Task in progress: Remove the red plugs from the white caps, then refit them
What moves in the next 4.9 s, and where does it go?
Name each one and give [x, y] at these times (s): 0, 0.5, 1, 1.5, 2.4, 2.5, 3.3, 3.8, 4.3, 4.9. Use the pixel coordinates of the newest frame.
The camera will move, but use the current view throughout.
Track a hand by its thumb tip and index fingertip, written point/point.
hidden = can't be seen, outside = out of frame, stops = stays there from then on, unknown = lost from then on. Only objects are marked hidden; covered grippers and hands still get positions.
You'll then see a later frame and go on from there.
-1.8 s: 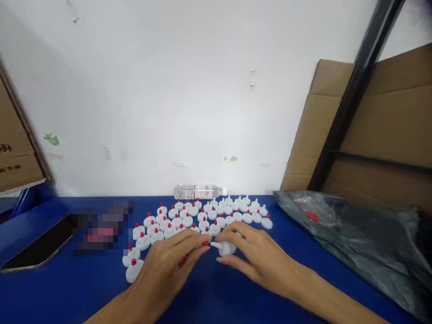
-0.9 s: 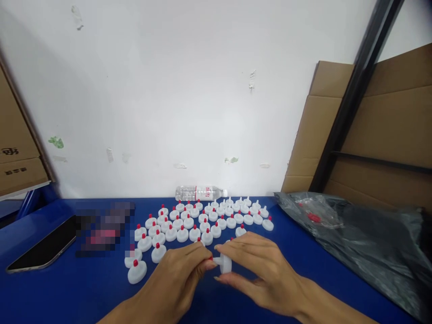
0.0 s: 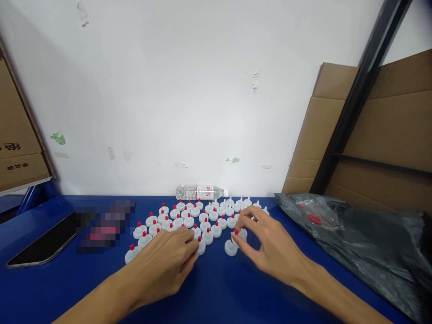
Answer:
white nozzle cap: [231, 248] [231, 258] [238, 245] stops
white nozzle cap: [265, 212] [265, 212] [265, 212] [265, 213] [227, 245] [227, 248] [224, 258] [220, 264] [264, 199] [265, 212]
small red plug: [236, 232] [230, 249] [235, 243] [240, 238] stops
small red plug: hidden hidden hidden hidden [207, 242] [207, 244] [210, 257] [242, 214] [260, 188] hidden
left hand: [193, 253]/[190, 263] [190, 256]/[191, 264] [188, 258]/[192, 267] [196, 258]/[198, 267] [202, 247]/[213, 238] [203, 251]/[215, 245] [198, 260]/[211, 265] [198, 263]/[208, 274] [190, 254]/[188, 263] [185, 265]/[184, 270]
right hand: [238, 234]/[238, 233] [233, 254]/[232, 256] [237, 234]/[240, 234] [266, 198]/[267, 211] [227, 254]/[218, 244] [226, 257]/[219, 248] [232, 269]/[227, 280] [228, 270]/[223, 285] [262, 197]/[254, 193] [263, 195]/[261, 210]

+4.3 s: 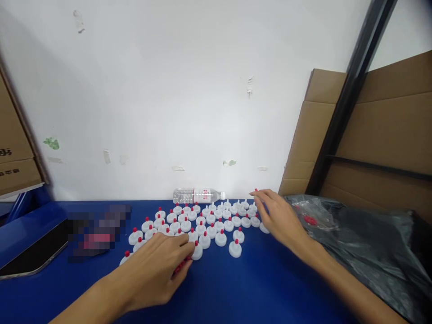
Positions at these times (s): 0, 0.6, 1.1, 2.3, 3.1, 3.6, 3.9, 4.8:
white nozzle cap: [260, 202] [262, 214] hidden [260, 214] stops
white nozzle cap: [251, 213] [251, 213] hidden [236, 228] [229, 238] [226, 241] [222, 255] [219, 258]
small red plug: [256, 191] hidden hidden [262, 209] stops
left hand: [186, 259]/[184, 268] [182, 271]/[180, 276] [181, 268]/[181, 276] [197, 263]/[199, 268] outside [203, 264]/[212, 272] [201, 261]/[211, 266] [206, 260]/[209, 264]
right hand: [257, 199]/[251, 196] [259, 198]/[257, 212] unknown

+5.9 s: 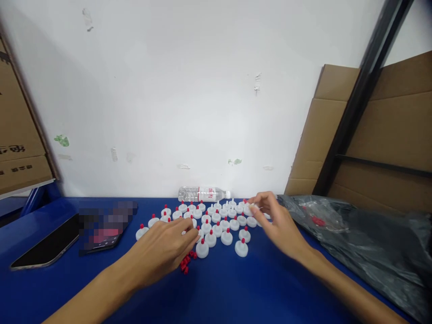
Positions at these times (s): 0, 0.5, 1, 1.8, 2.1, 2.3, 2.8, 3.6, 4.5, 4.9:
white nozzle cap: [253, 209] [262, 198] [257, 210] stops
white nozzle cap: [260, 207] [260, 207] [267, 202] [280, 193] [269, 199] [260, 211] [235, 246] [229, 263] [275, 195] [264, 206]
small red plug: [250, 201] [262, 190] [260, 196] [258, 206] stops
small red plug: hidden hidden hidden hidden hidden [184, 264] [195, 263] [216, 261] [270, 186] hidden
left hand: [191, 237]/[188, 245] [185, 263]/[184, 274] [179, 279]/[188, 279] [179, 271]/[186, 275] [178, 270]/[184, 279] [187, 269]/[192, 274] [206, 250]/[214, 245] [212, 265]/[213, 282] [187, 254]/[182, 266] [181, 265]/[180, 270]
right hand: [253, 208]/[253, 206] [264, 195]/[257, 198] [262, 201]/[252, 204] [287, 185]/[273, 187] [274, 193]/[266, 198] [256, 208]/[252, 205] [230, 262]/[221, 234] [230, 281]/[223, 269] [271, 192]/[265, 190] [267, 199]/[259, 202]

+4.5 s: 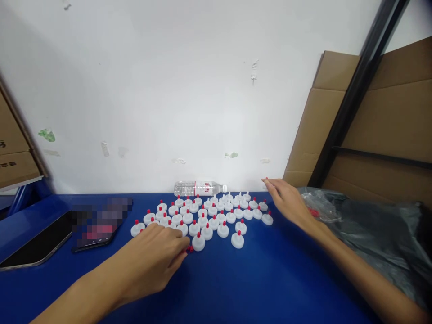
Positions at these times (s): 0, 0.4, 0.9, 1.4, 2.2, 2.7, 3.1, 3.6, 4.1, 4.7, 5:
white nozzle cap: [271, 187] [260, 199] [255, 201] stops
white nozzle cap: [244, 204] [244, 204] [244, 204] [245, 202] [226, 239] [222, 246] [219, 253] [248, 216] [248, 197] [243, 206] [243, 206]
small red plug: [267, 179] hidden hidden hidden [256, 195] stops
small red plug: hidden hidden hidden hidden [203, 231] [207, 239] [206, 249] [238, 212] [241, 207] [244, 202] [245, 200]
left hand: [182, 249]/[177, 261] [177, 259]/[176, 264] [177, 261]/[178, 269] [177, 257]/[182, 267] [200, 229]/[206, 234] [208, 241]/[212, 239] [205, 249]/[203, 267] [187, 236]/[184, 247] [181, 252]/[178, 255] [177, 252]/[177, 261] [180, 242]/[178, 252]
right hand: [267, 185]/[261, 183] [263, 192]/[255, 195] [260, 192]/[249, 193] [253, 199]/[242, 198] [230, 248]/[216, 237] [227, 257]/[214, 235] [226, 263]/[212, 243] [244, 220]/[240, 217] [252, 198]/[244, 189] [249, 203]/[241, 197] [252, 186]/[248, 193]

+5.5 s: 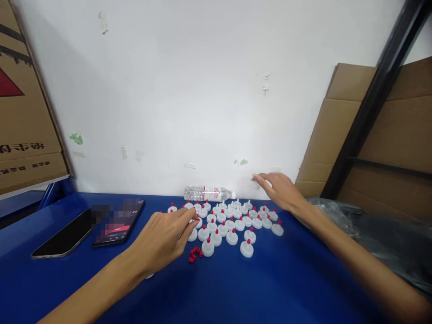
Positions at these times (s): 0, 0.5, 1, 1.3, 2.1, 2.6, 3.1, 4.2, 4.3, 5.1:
white nozzle cap: [261, 183] [217, 230] [220, 223] [217, 225] [259, 190] [258, 202] hidden [258, 207] stops
white nozzle cap: [248, 206] [248, 206] [248, 206] [248, 206] [248, 206] [248, 206] [250, 205] [217, 226] [217, 225] [218, 233]
small red plug: [198, 218] [203, 218] [209, 219] [207, 224] hidden hidden hidden [260, 201] stops
small red plug: hidden hidden hidden hidden hidden hidden hidden [207, 227] [206, 226] [222, 209]
left hand: [194, 221]/[193, 227] [205, 220]/[205, 222] [209, 219]/[209, 220] [196, 225]/[205, 232] [181, 253]/[190, 249] unknown
right hand: [254, 178]/[253, 185] [214, 241]/[209, 232] [222, 230]/[214, 227] [223, 230]/[214, 235] [250, 183]/[248, 186] [251, 192]/[256, 204] [250, 189]/[250, 204] [220, 233]/[202, 211] [219, 232]/[201, 208] [226, 230]/[196, 216]

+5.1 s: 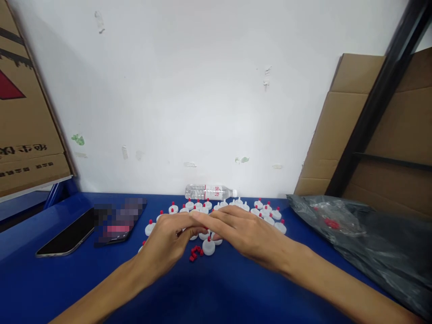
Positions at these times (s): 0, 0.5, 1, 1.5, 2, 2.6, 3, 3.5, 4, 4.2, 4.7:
white nozzle cap: [215, 232] [236, 199] [254, 195] [250, 204] [251, 205] [251, 205] [251, 205] [251, 205] [251, 205] [251, 205] hidden
white nozzle cap: [245, 208] [245, 208] [245, 208] [245, 208] [245, 208] [245, 195] [222, 215] [216, 231] [212, 233] [212, 233] [239, 196]
small red plug: [220, 207] [229, 198] [252, 190] [251, 198] hidden hidden hidden [252, 199] [252, 199] [252, 199] hidden
small red plug: hidden hidden hidden hidden hidden [200, 217] [202, 219] hidden hidden hidden [230, 195]
left hand: [198, 225]/[208, 235] [201, 238]/[203, 244] [184, 234]/[181, 244] [174, 234]/[180, 242] [179, 237]/[181, 245] [193, 224]/[199, 225] [198, 219]/[203, 218] [206, 227]/[208, 234] [204, 224]/[209, 240] [205, 226]/[209, 247] [200, 230]/[202, 238]
right hand: [224, 229]/[193, 215] [236, 200]/[227, 198] [253, 191]/[253, 193] [252, 198]/[251, 201] [249, 194]/[249, 197] [242, 188]/[245, 194] [220, 221]/[212, 211] [214, 239]/[194, 209] [209, 237]/[193, 218] [210, 240]/[195, 219] [234, 198]/[231, 198]

